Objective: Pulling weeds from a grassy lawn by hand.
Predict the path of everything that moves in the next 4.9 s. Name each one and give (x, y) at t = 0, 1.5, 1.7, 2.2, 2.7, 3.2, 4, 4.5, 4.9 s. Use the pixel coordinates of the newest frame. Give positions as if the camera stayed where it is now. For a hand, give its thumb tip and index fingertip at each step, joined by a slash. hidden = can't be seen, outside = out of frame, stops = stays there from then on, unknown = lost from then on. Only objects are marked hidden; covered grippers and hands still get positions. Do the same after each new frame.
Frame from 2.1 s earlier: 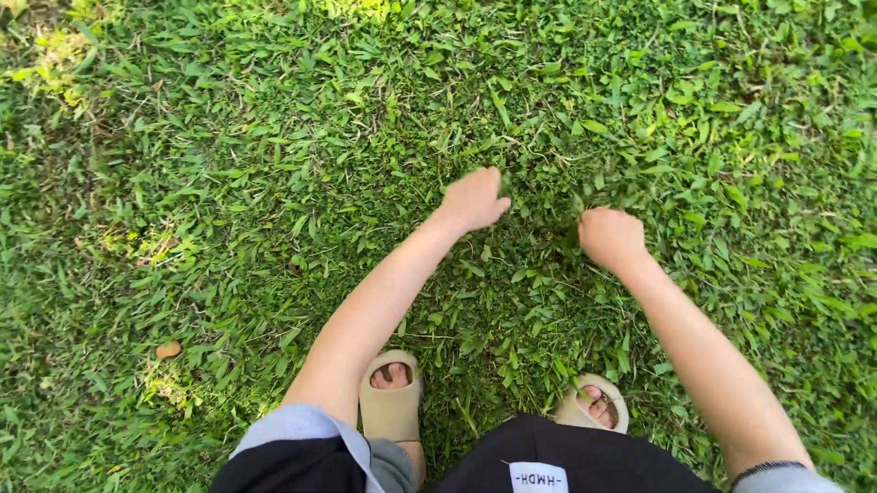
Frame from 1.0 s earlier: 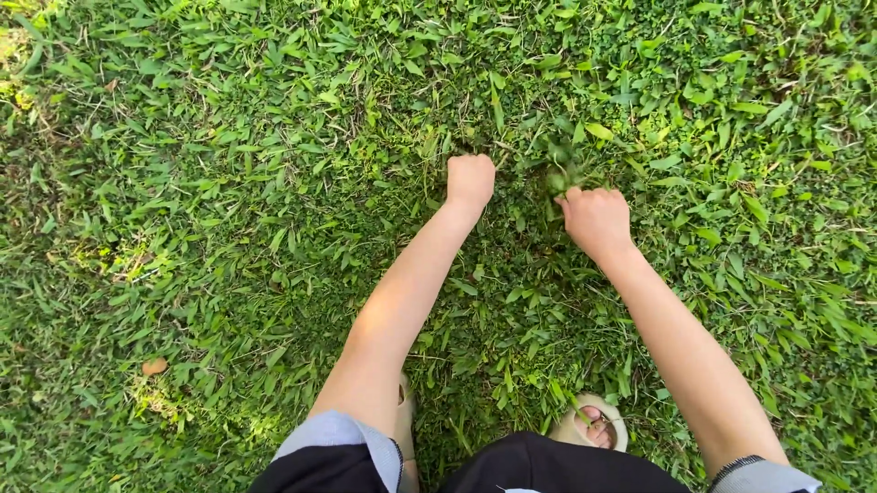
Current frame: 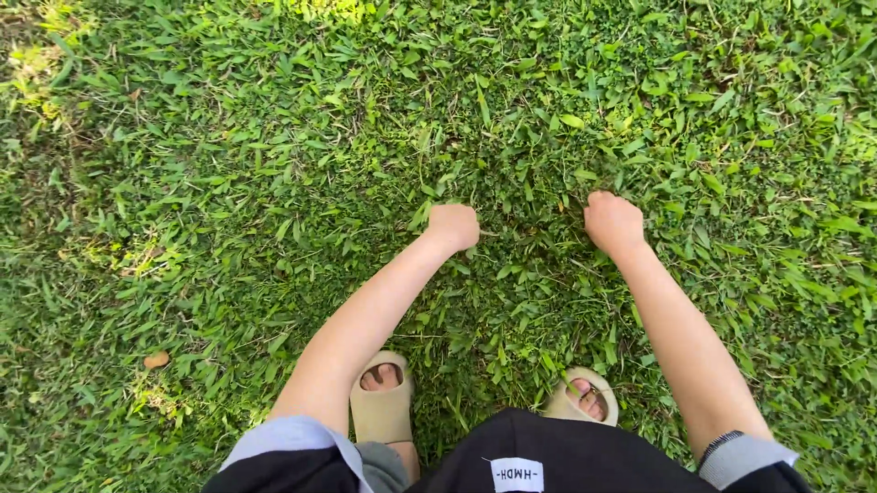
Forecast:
tuft of grass blades: hidden hidden hidden hidden hidden hidden hidden (546, 234) (634, 158)
tuft of grass blades: hidden hidden hidden hidden hidden hidden hidden (502, 239) (511, 142)
left hand: (468, 231)/(463, 228) (495, 246)/(486, 248) (495, 235)/(477, 235) (511, 215)/(481, 219) (479, 222)/(478, 223) (478, 237)/(470, 244) (481, 259)/(475, 238) (483, 260)/(492, 249) (521, 145)/(515, 143)
right hand: (586, 206)/(596, 209) (576, 217)/(598, 230) (529, 193)/(571, 198) (562, 242)/(571, 248) (522, 215)/(562, 214) (557, 227)/(572, 231) (526, 267)/(519, 261) (552, 242)/(544, 231) (634, 158)/(627, 164)

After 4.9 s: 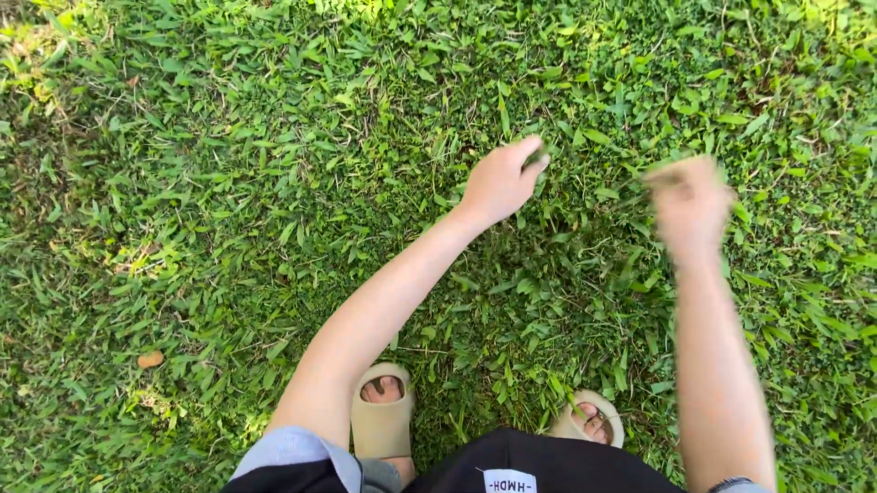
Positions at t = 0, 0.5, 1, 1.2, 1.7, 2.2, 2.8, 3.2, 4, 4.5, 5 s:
left hand: (545, 158)/(538, 155) (537, 156)/(529, 122) (512, 160)/(511, 163) (515, 168)/(513, 172) (474, 196)/(468, 199) (391, 177)/(391, 156) (422, 215)/(399, 211) (409, 229)/(409, 230) (350, 196)/(349, 210) (399, 260)/(384, 250) (376, 246)/(374, 243)
right hand: (663, 178)/(655, 184) (586, 187)/(617, 183) (557, 202)/(601, 186) (559, 201)/(603, 183) (559, 199)/(606, 177) (584, 213)/(597, 220) (512, 195)/(528, 160) (433, 211)/(432, 208) (419, 223)/(427, 228) (370, 240)/(389, 220) (389, 245)/(395, 237)

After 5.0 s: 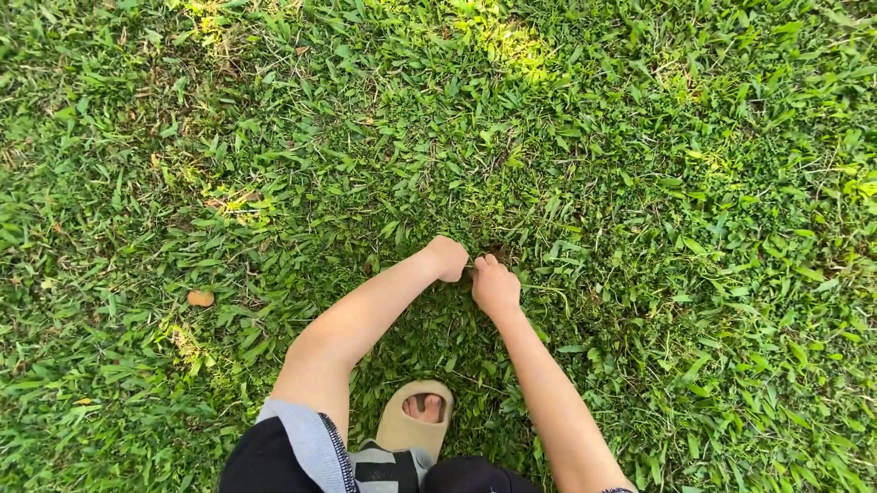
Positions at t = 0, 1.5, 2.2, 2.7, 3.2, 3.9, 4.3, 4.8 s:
tuft of green weeds: hidden hidden hidden hidden hidden hidden (561, 224) (567, 207)
left hand: (454, 270)/(451, 267) (451, 251)/(452, 250) (464, 217)/(450, 219) (453, 238)/(452, 240) (480, 180)/(466, 195) (477, 225)/(474, 227) (478, 245)/(465, 250) (454, 263)/(421, 260)
right hand: (473, 274)/(480, 269) (488, 229)/(515, 222) (561, 234)/(570, 244) (525, 238)/(553, 225) (556, 229)/(560, 234) (548, 222)/(564, 217) (546, 225)/(556, 229) (544, 214)/(570, 209)

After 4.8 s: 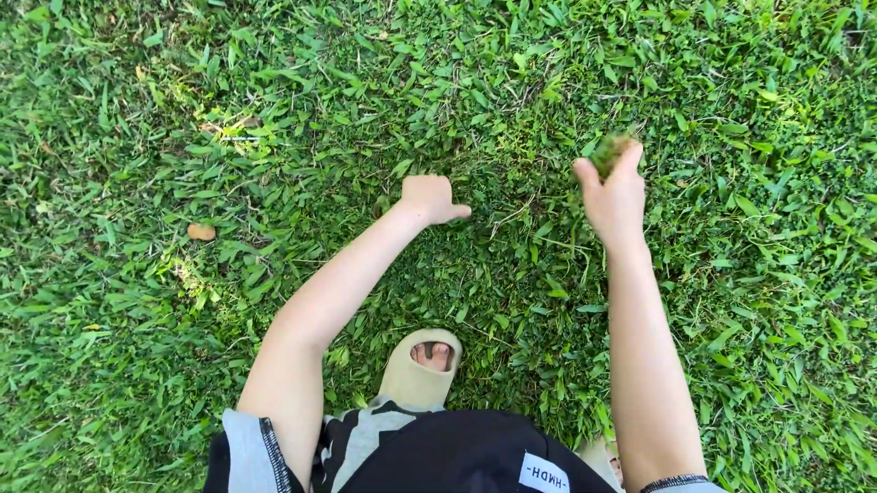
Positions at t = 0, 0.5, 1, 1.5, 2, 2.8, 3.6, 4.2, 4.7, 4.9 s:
small weed clump with soil: hidden (506, 218) (636, 128) hidden hidden hidden hidden hidden hidden hidden
left hand: (471, 211)/(434, 205) (445, 236)/(443, 235) (453, 195)/(437, 202) (425, 250)/(417, 239) (422, 243)/(418, 241) (465, 167)/(433, 156) (463, 210)/(447, 222) (523, 145)/(506, 115) (497, 163)/(496, 159) (495, 165)/(497, 163)
right hand: (581, 161)/(611, 156) (508, 213)/(517, 219) (617, 110)/(624, 129) (460, 244)/(471, 243) (549, 170)/(542, 184) (526, 185)/(530, 192) (522, 179)/(524, 196) (701, 201)/(780, 179) (542, 144)/(580, 137) (559, 155)/(571, 159)

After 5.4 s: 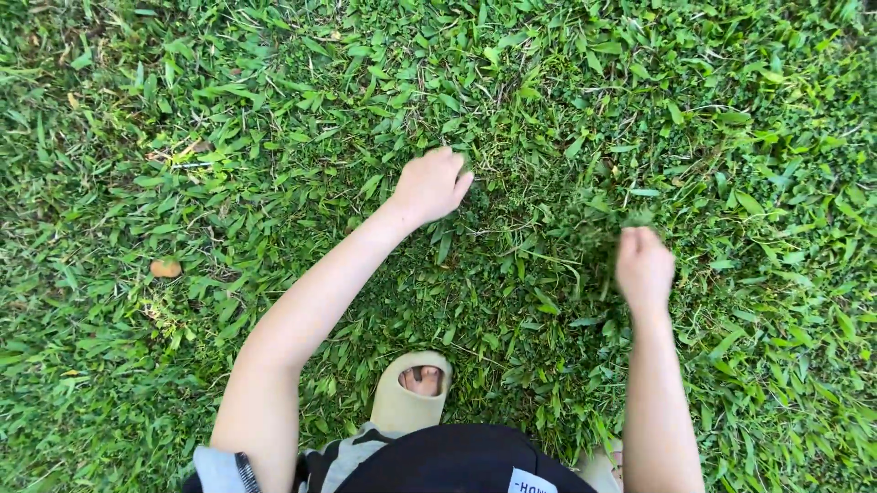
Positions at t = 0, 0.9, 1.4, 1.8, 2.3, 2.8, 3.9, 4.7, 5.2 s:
left hand: (472, 174)/(454, 174) (515, 150)/(504, 111) (540, 72)/(522, 59) (574, 80)/(589, 80) (688, 120)/(677, 81) (651, 122)/(648, 114) (655, 141)/(610, 137) (650, 155)/(649, 145) (715, 128)/(689, 131)
right hand: (628, 228)/(628, 238) (621, 184)/(632, 195) (750, 160)/(753, 167) (797, 210)/(806, 160) (703, 112)/(731, 106) (714, 117)/(711, 113) (757, 127)/(780, 135) (802, 137)/(835, 151) (815, 169)/(816, 193)

